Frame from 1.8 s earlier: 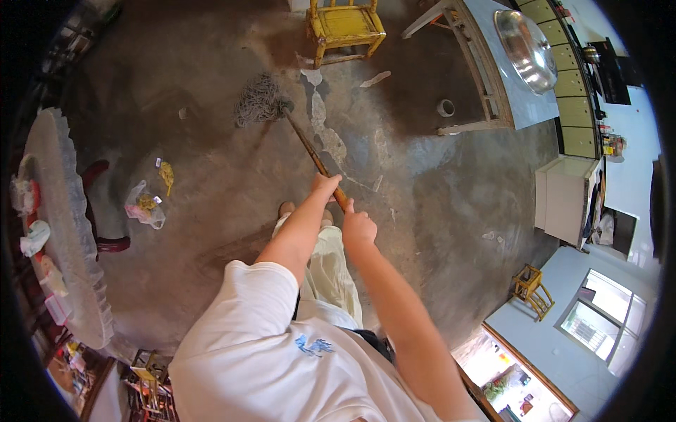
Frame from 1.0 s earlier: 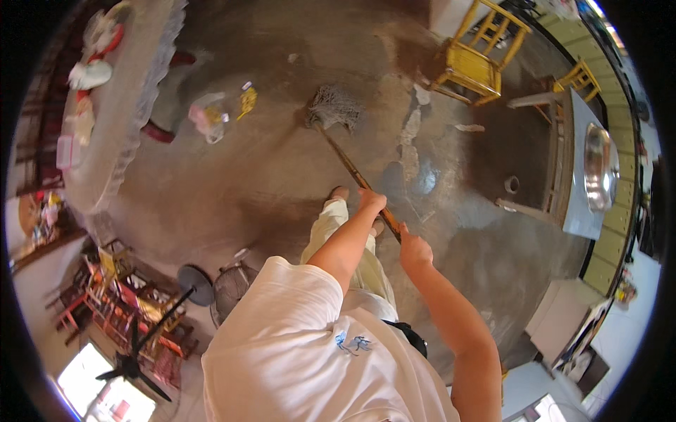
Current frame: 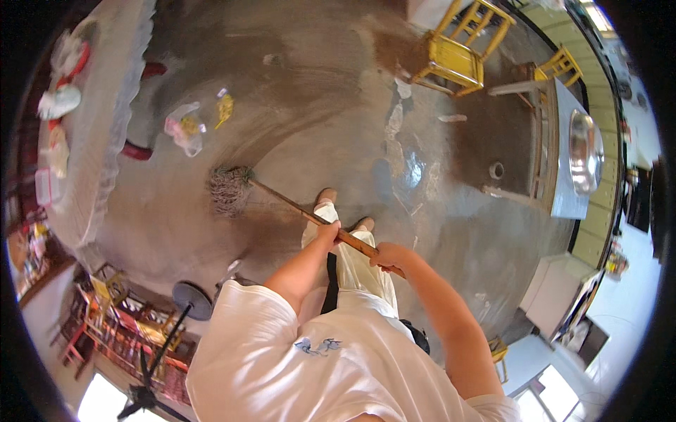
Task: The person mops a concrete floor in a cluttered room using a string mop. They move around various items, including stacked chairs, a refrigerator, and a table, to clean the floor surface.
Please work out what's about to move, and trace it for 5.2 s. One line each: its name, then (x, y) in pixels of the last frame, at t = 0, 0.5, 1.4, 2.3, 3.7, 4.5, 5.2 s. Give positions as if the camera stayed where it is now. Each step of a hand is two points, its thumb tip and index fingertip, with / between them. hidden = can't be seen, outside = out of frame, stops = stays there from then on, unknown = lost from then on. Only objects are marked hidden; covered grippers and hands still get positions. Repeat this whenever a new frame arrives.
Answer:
string mop with wooden handle: (289, 204) (359, 178) (419, 257) (261, 238) (358, 166) (346, 46) (375, 158)
left hand: (339, 223)/(335, 224) (379, 224)/(369, 222) (405, 298)/(401, 289) (304, 255)/(302, 253) (388, 208)/(384, 207) (350, 73)/(337, 65) (341, 201)/(339, 193)
right hand: (370, 265)/(376, 264) (386, 276)/(387, 280) (400, 337)/(405, 336) (320, 300)/(322, 291) (406, 253)/(410, 245) (347, 90)/(348, 92) (307, 230)/(317, 230)

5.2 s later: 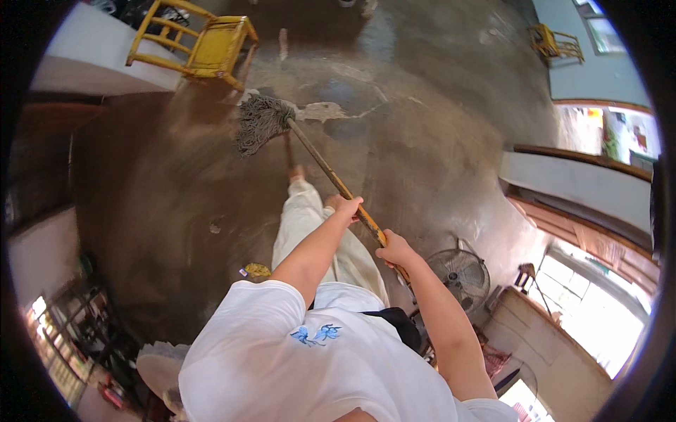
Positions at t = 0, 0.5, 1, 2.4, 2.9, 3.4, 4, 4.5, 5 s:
string mop with wooden handle: (322, 164) (300, 172) (169, 206) (297, 203) (320, 200) (225, 198) (139, 239) (154, 271) (164, 239)
left hand: (361, 200)/(352, 198) (348, 202)/(346, 205) (207, 211)/(210, 212) (313, 238)/(318, 230) (327, 243)/(332, 237) (261, 243)/(262, 233) (168, 247)/(163, 241) (181, 272)/(178, 266) (197, 247)/(199, 246)
right hand: (381, 253)/(383, 241) (365, 256)/(367, 245) (212, 250)/(212, 237) (330, 302)/(335, 290) (343, 285)/(350, 275) (271, 285)/(274, 276) (172, 260)/(167, 248) (181, 280)/(173, 264) (208, 269)/(209, 261)

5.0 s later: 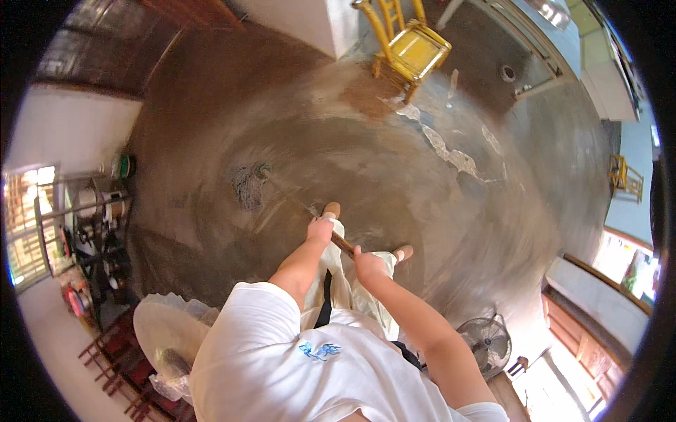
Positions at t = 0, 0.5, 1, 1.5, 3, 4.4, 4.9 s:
string mop with wooden handle: (299, 204) (407, 202) (374, 208) (276, 225) (473, 237) (329, 223) (424, 270)
left hand: (328, 229)/(329, 228) (418, 253)/(418, 251) (406, 252)/(405, 249) (306, 237)/(308, 237) (461, 265)/(459, 265) (333, 238)/(337, 233) (416, 274)/(419, 269)
right hand: (360, 262)/(361, 254) (433, 307)/(439, 289) (431, 301)/(431, 286) (338, 260)/(335, 251) (470, 316)/(476, 303) (360, 275)/(360, 269) (445, 314)/(446, 305)

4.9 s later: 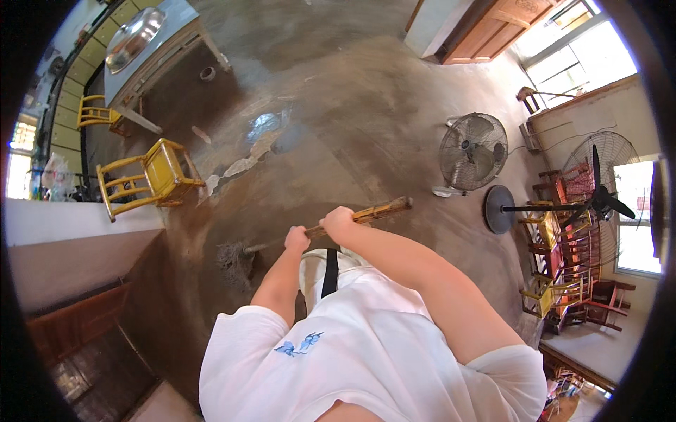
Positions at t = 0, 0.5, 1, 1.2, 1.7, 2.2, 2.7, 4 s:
string mop with wooden handle: (289, 238) (395, 185) (399, 203) (367, 210) (267, 258) (285, 245) (357, 158) (460, 66)
left hand: (308, 239)/(306, 234) (411, 200)/(412, 201) (408, 223)/(410, 220) (378, 225)/(379, 220) (292, 264)/(289, 258) (304, 245)/(299, 243) (359, 169)/(358, 165) (458, 82)/(460, 82)
right hand: (335, 230)/(330, 225) (449, 226)/(448, 218) (448, 243)/(445, 235) (420, 236)/(417, 228) (312, 263)/(310, 258) (327, 232)/(326, 229) (397, 150)/(394, 146) (492, 77)/(489, 78)

